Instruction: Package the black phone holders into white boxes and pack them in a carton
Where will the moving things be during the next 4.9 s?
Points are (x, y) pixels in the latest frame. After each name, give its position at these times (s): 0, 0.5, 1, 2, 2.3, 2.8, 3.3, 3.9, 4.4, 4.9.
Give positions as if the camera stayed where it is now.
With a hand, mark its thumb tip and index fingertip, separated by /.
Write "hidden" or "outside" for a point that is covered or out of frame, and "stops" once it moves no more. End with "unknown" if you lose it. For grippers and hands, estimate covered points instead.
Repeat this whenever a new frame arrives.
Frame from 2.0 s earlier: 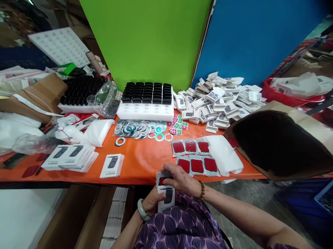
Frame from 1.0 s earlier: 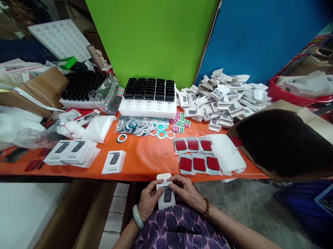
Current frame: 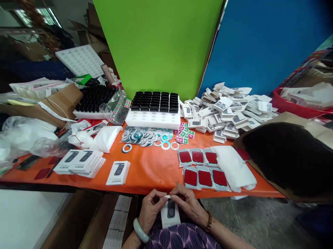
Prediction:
white phone holder box: (170, 212) (171, 210) (171, 204) (122, 166) (117, 169) stops
white phone holder box: (195, 123) (195, 123) (195, 123) (193, 123) (184, 137) (167, 188) (163, 190) (172, 200) (175, 214) (173, 210)
bagged holder with red pad: (191, 178) (191, 178) (191, 178) (191, 178) (191, 178) (190, 176) (181, 176) (176, 180) (174, 197) hidden
right hand: (171, 197)/(172, 201) (170, 193)/(173, 194) (170, 195)/(172, 193) (200, 123)/(201, 121) (192, 136)/(191, 134) (193, 177)/(189, 166) (181, 173)/(179, 168) (177, 175)/(174, 168) (174, 205)/(169, 196) (177, 203)/(173, 189)

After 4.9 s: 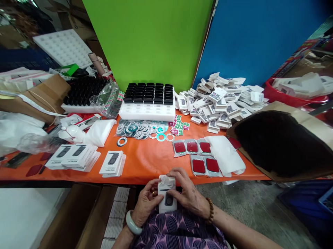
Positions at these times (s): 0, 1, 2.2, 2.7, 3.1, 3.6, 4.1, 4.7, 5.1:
white phone holder box: (167, 196) (168, 200) (161, 180) (142, 173) (127, 168) (108, 161) stops
white phone holder box: (196, 120) (196, 120) (196, 120) (196, 120) (197, 119) (156, 174) (156, 181) (165, 188) (167, 193)
bagged holder with red pad: (180, 147) (180, 147) (180, 147) (180, 147) (180, 147) (180, 147) (174, 153) (168, 156) (171, 161)
right hand: (171, 190)/(167, 177) (170, 192)/(167, 192) (162, 174)/(163, 172) (202, 110)/(201, 113) (199, 116)/(198, 118) (171, 158)/(171, 156) (173, 154)/(172, 145) (172, 151)/(175, 146) (175, 155)/(178, 151)

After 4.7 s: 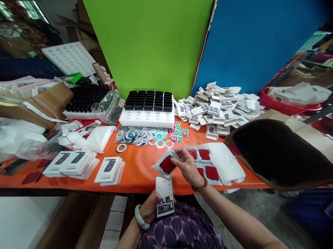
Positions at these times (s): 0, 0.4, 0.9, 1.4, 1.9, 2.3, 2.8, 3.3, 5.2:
white phone holder box: (164, 197) (166, 203) (168, 210) (167, 199) (170, 201) (168, 203) (166, 202) (167, 203) (137, 164)
bagged holder with red pad: (167, 165) (170, 169) (169, 174) (172, 174) (169, 183) hidden hidden hidden hidden
left hand: (158, 190)/(173, 190) (171, 195)/(167, 184) (168, 206)/(179, 201) (175, 196)/(175, 194) (177, 205)/(179, 194) (173, 214)/(173, 195) (166, 203)/(159, 190) (166, 189)/(162, 192) (139, 166)/(138, 155)
right hand: (171, 159)/(174, 154) (174, 164)/(177, 159) (173, 167)/(176, 162) (174, 169)/(174, 164) (166, 181)/(164, 176) (167, 203)/(165, 200) (171, 199)/(171, 191) (170, 191)/(174, 191) (205, 134)/(203, 131)

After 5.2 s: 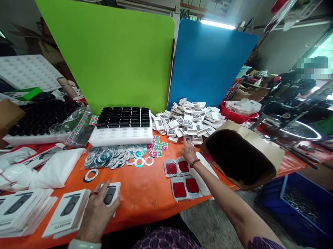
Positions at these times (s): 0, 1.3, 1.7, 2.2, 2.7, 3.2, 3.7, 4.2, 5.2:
white phone holder box: (110, 196) (103, 207) stops
white phone holder box: (188, 141) (137, 222) (140, 219) (146, 225) (152, 240) (150, 236) (150, 240) (150, 242) (149, 247)
bagged holder with red pad: (171, 168) (171, 168) (167, 172) (145, 192) (152, 216) hidden hidden hidden hidden
left hand: (114, 197)/(113, 183) (142, 222)/(146, 214) (145, 211)/(147, 211) (148, 223)/(154, 214) (156, 242)/(161, 224) (149, 242)/(141, 217) (146, 233)/(145, 228) (148, 224)/(145, 224) (147, 232)/(147, 229)
right hand: (183, 148)/(181, 145) (172, 171)/(166, 161) (164, 168)/(164, 163) (150, 184)/(153, 177) (152, 217)/(151, 211) (150, 237)/(147, 226) (153, 229)/(155, 228) (152, 222)/(153, 223) (151, 233)/(151, 230)

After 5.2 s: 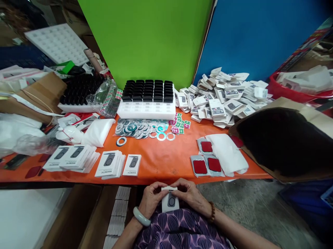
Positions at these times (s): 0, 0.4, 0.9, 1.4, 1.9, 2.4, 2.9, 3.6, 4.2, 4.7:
white phone holder box: (170, 200) (154, 168) (144, 166) (133, 163) stops
white phone holder box: hidden hidden (216, 104) (198, 113) (171, 176) (175, 181) (181, 190) (180, 196) stops
bagged holder with red pad: (199, 166) (199, 166) (199, 166) (199, 166) (201, 164) (197, 159) (181, 169) hidden hidden hidden
left hand: (169, 189)/(168, 187) (160, 172)/(155, 156) unknown
right hand: (172, 191)/(172, 189) (167, 161)/(167, 153) (211, 112)/(216, 104) (198, 120)/(194, 119) (198, 166)/(194, 156) (197, 158)/(196, 153) (181, 167)/(179, 160) (179, 204)/(172, 191) (182, 190)/(182, 189) (177, 183)/(179, 184)

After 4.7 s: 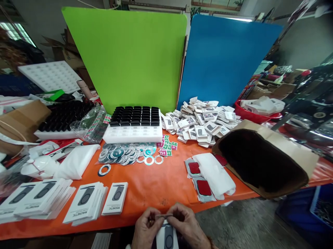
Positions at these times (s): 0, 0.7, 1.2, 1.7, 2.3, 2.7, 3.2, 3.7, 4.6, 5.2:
white phone holder box: (167, 237) (167, 241) (164, 246) (161, 218) (118, 193) stops
white phone holder box: hidden hidden hidden hidden hidden (189, 134) (171, 161) (161, 213) (169, 219) (172, 233)
bagged holder with red pad: (204, 188) (204, 188) (204, 188) (204, 188) (204, 188) (204, 188) (204, 188) (204, 186) (195, 187) (179, 203)
left hand: (164, 218)/(161, 219) (166, 219)/(162, 225) (162, 222)/(162, 229) (167, 236)/(158, 202) (123, 193)/(118, 181) unknown
right hand: (167, 218)/(170, 219) (166, 217)/(172, 222) (166, 221)/(171, 229) (163, 209)/(165, 209) (185, 160)/(184, 156) (193, 140)/(189, 130) (167, 168)/(172, 157) (204, 188)/(196, 177) (193, 183)/(192, 180) (176, 197)/(175, 189)

